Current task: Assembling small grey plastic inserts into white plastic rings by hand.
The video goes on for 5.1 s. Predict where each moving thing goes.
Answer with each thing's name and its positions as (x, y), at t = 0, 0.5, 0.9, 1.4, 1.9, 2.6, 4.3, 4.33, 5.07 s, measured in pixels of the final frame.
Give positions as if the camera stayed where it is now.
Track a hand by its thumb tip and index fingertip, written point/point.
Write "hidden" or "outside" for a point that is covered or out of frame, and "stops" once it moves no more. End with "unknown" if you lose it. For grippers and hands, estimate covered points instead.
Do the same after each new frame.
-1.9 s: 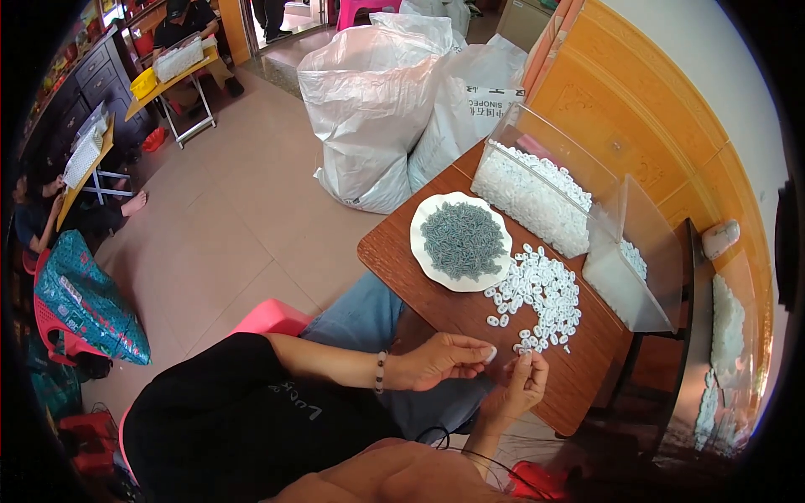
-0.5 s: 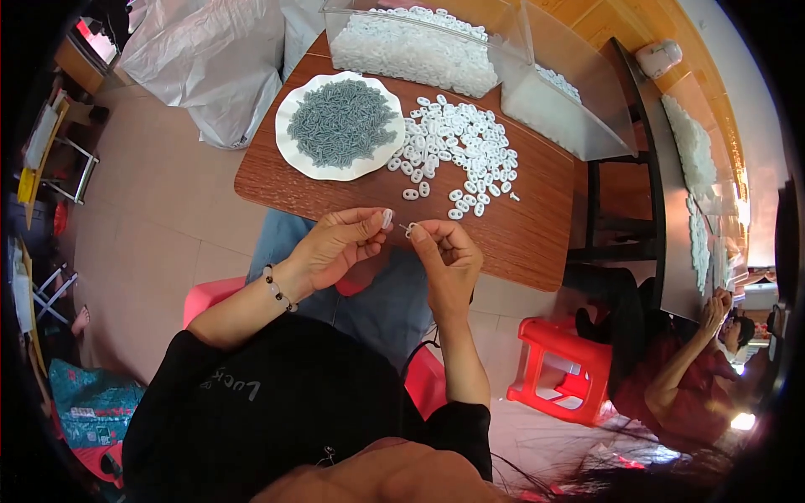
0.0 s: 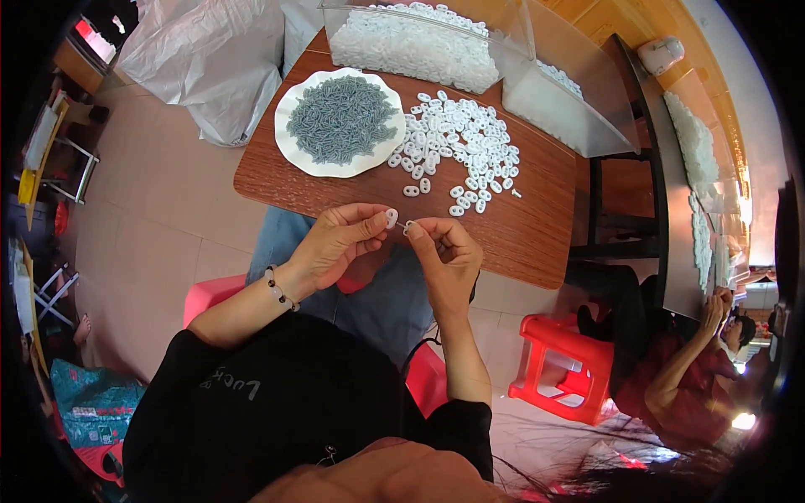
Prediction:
white oval two-hole plastic shell: (391, 219) (392, 219) (393, 220) (396, 225) (397, 240) (399, 256) stops
small white plastic ring with grey spring: (409, 228) (408, 227) (408, 227) (405, 228) (405, 246) (406, 259) hidden hidden hidden
left hand: (378, 216)/(387, 212) (381, 218)/(387, 210) (383, 220)/(390, 212) (388, 226)/(396, 219) (388, 243)/(397, 243) (393, 255)/(394, 267) (390, 261)/(387, 275) (390, 261)/(387, 275) (396, 255)/(394, 269)
right hand: (415, 229)/(416, 226) (414, 228)/(416, 227) (415, 229)/(416, 226) (409, 230)/(411, 229) (402, 252)/(400, 216) (403, 269)/(380, 239) (393, 269)/(378, 247) (394, 268)/(378, 247) (399, 266)/(382, 237)

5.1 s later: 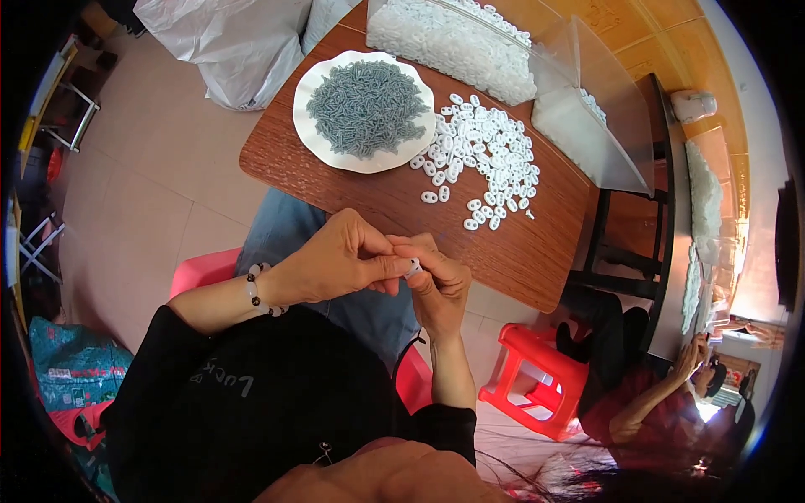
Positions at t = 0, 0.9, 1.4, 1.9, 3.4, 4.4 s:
white oval two-hole plastic shell: (413, 267) (411, 266) (416, 250) (425, 245) (427, 257) (450, 209)
left hand: (410, 268)/(405, 280) (408, 267)/(399, 284) (413, 247)/(415, 263) (420, 243)/(418, 262) (423, 253)/(422, 272) (449, 193)/(448, 213)
right hand: (412, 281)/(397, 245) (409, 280)/(397, 248) (417, 259)/(400, 234) (447, 251)/(405, 225) (438, 258)/(405, 237) (481, 256)/(456, 225)

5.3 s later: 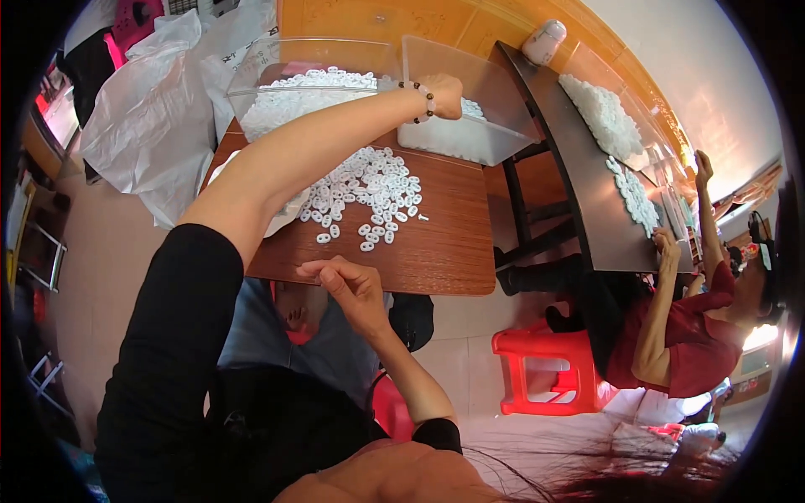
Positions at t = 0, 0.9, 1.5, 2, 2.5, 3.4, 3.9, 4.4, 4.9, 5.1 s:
small white plastic ring: hidden hidden hidden hidden hidden hidden hidden (357, 209) (362, 243) (349, 252)
left hand: (444, 108)/(440, 104) (342, 204)/(342, 205) (291, 277)/(299, 277) (287, 278)/(294, 276) (295, 280)/(302, 278) (295, 284)/(304, 281) (293, 278)/(302, 278) (293, 273)/(300, 269) (247, 202)/(245, 195) (252, 195)/(249, 192)
right hand: (323, 272)/(305, 266) (335, 263)/(329, 269) (357, 208)/(354, 203) (368, 202)/(369, 193) (372, 199)/(376, 195) (368, 206)/(367, 202) (372, 204)/(371, 198) (359, 211)/(364, 208) (359, 246)/(361, 251) (350, 254)/(352, 256)

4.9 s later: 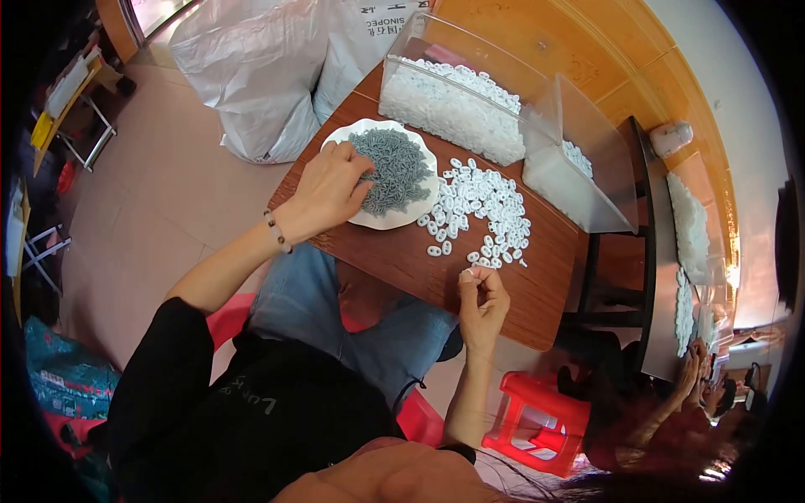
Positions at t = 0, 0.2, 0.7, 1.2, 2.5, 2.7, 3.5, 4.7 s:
small white plastic ring: (470, 272) (454, 274) (446, 273) (443, 264) (433, 258) (434, 250) (407, 211) hidden
left hand: (369, 182)/(369, 173) (372, 174)/(370, 169) (375, 164)/(368, 165) (365, 170)/(363, 166) (379, 171)/(375, 170) (391, 169)/(391, 172) (398, 206)/(405, 195) (379, 170)/(386, 161)
right hand: (467, 274)/(465, 278) (455, 277)/(455, 278) (445, 276)/(447, 275) (443, 269)/(445, 265) (438, 259)/(439, 255) (439, 252)/(437, 248) (412, 213)/(404, 208) (405, 188)/(414, 189)

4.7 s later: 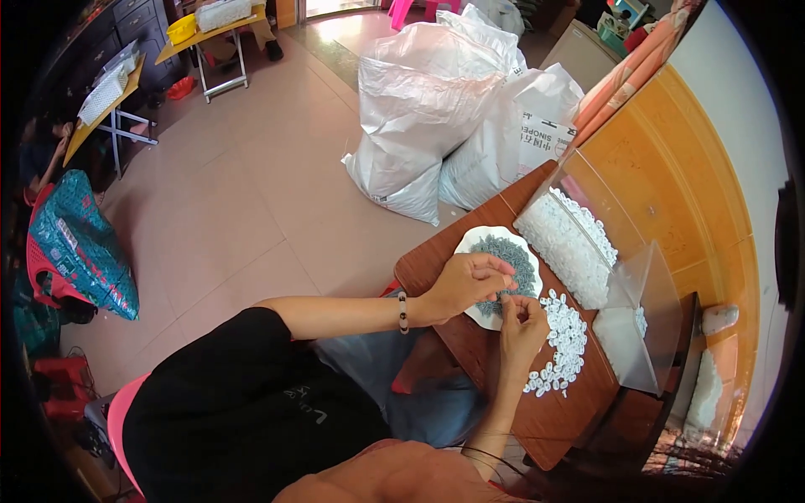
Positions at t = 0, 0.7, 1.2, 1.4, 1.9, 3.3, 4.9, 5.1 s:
left hand: (507, 280)/(512, 274) (507, 314)/(511, 309) (505, 339)/(507, 339) (505, 354)/(504, 356) (489, 364)/(482, 373) (472, 344)/(472, 347) (496, 364)/(490, 367) (495, 368)/(490, 372)
right hand: (511, 298)/(515, 301) (505, 325)/(514, 323) (506, 353)/(512, 346) (508, 368)/(514, 364) (496, 383)/(505, 380) (505, 381)/(507, 380) (502, 388)/(503, 382) (504, 388)/(505, 381)

